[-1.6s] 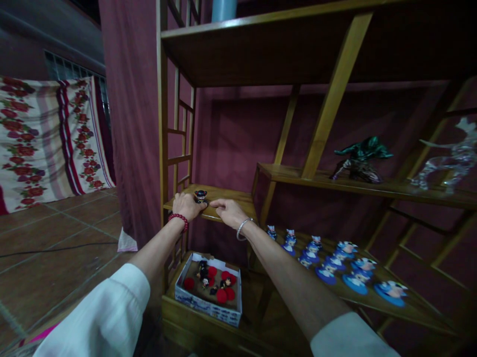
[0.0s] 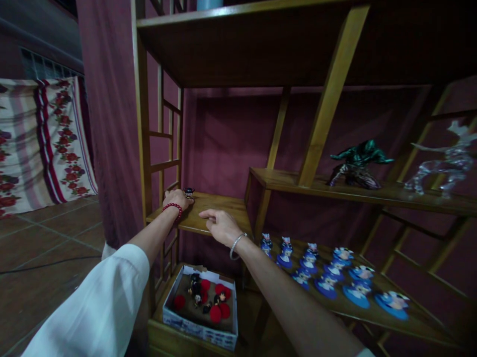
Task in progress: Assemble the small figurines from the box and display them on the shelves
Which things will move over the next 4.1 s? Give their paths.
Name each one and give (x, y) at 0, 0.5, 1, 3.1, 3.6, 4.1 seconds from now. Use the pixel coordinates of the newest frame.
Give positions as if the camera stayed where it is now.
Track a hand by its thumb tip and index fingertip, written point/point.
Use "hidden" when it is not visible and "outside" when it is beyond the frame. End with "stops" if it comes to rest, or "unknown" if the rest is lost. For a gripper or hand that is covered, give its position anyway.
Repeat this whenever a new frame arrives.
left hand: (194, 201)/(183, 197) (195, 202)/(182, 198) (184, 204)/(183, 204) unknown
right hand: (210, 223)/(199, 216) (210, 223)/(199, 216) (209, 223)/(198, 216) (203, 333)/(200, 328) (204, 334)/(201, 331) (205, 336)/(203, 333)

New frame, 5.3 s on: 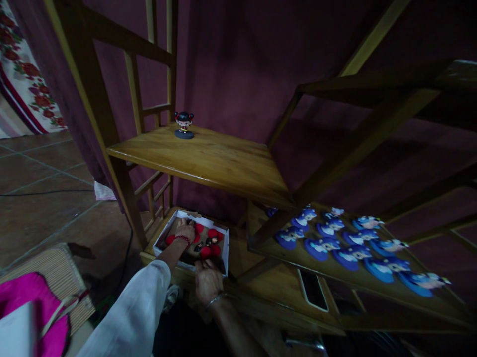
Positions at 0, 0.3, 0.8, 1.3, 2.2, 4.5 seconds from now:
left hand: (193, 228)/(193, 225) (194, 228)/(193, 228) (192, 233)/(193, 229) (199, 242)/(201, 236) (202, 270)/(210, 268) (186, 248)/(185, 246)
right hand: (199, 275)/(195, 270) (200, 277)/(196, 270) (198, 278)/(195, 270) (204, 266)/(200, 248) (206, 249)/(205, 244) (208, 253)/(208, 241)

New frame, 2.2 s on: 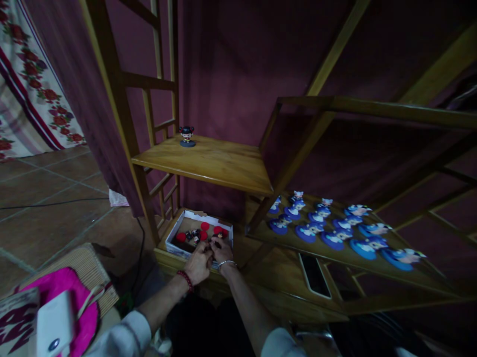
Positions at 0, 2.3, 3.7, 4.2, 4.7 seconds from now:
small black-haired doll figure: hidden (216, 245) (217, 254) stops
left hand: (209, 259)/(216, 258) (195, 243)/(194, 242) (223, 249)/(223, 247) unknown
right hand: (212, 243)/(211, 238) (214, 246)/(213, 236) (217, 258)/(213, 250) stops

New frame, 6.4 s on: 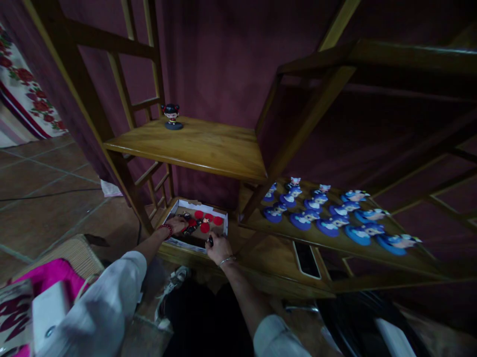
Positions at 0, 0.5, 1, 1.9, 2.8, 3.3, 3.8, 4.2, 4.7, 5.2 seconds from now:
small black-haired doll figure: (210, 241) (211, 240) (211, 241) (211, 237) (206, 232) (202, 228) (198, 222) (199, 221) (198, 229) (201, 240)
round red figurine base: hidden hidden hidden (187, 228) (182, 227) (185, 231) (184, 230) (186, 234) (185, 240) (187, 248)

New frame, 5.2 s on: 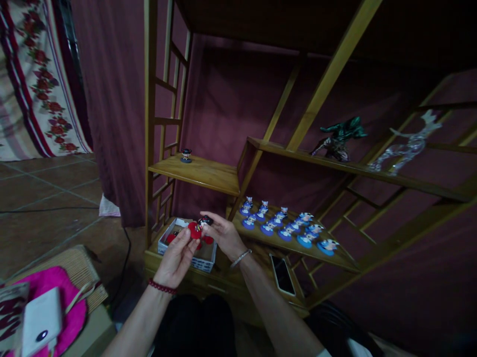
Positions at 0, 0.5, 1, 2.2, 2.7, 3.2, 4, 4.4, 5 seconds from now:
small black-haired doll figure: (204, 222) (203, 222) (202, 222) (198, 226) (197, 226) (195, 222) (196, 226) (197, 228) (193, 219)
right hand: (203, 228)/(200, 213) (202, 231)/(198, 213) (199, 232)/(195, 214) (198, 235)/(187, 220) (197, 235)/(185, 220) (195, 233)/(185, 215) (194, 238)/(186, 221) (196, 238)/(187, 222) (192, 234)/(192, 204)

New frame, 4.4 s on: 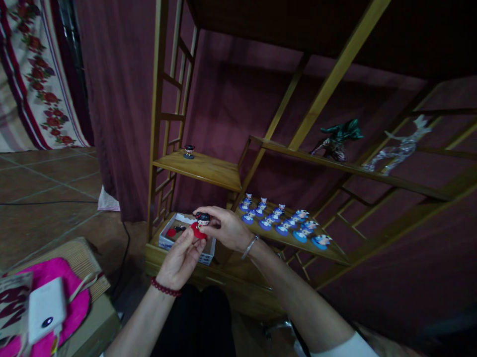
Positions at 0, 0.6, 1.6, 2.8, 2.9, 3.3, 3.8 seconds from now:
small black-haired doll figure: (203, 220) (199, 212) (197, 188) (208, 159) (208, 158) stops
round red figurine base: (199, 231) (196, 225) (194, 198) (206, 168) (207, 166) (206, 166) (204, 163)
left hand: (194, 230)/(196, 226) (190, 224)/(194, 221) (188, 198)/(193, 196) (194, 171)/(198, 168) (194, 170)/(199, 168) (197, 168)/(199, 168) (201, 163)/(200, 161)
right hand: (202, 229)/(193, 214) (199, 225)/(198, 198) (193, 207)/(194, 190) (202, 170)/(205, 159) (202, 169)/(206, 158) (203, 167)/(206, 158) (202, 165)/(206, 156)

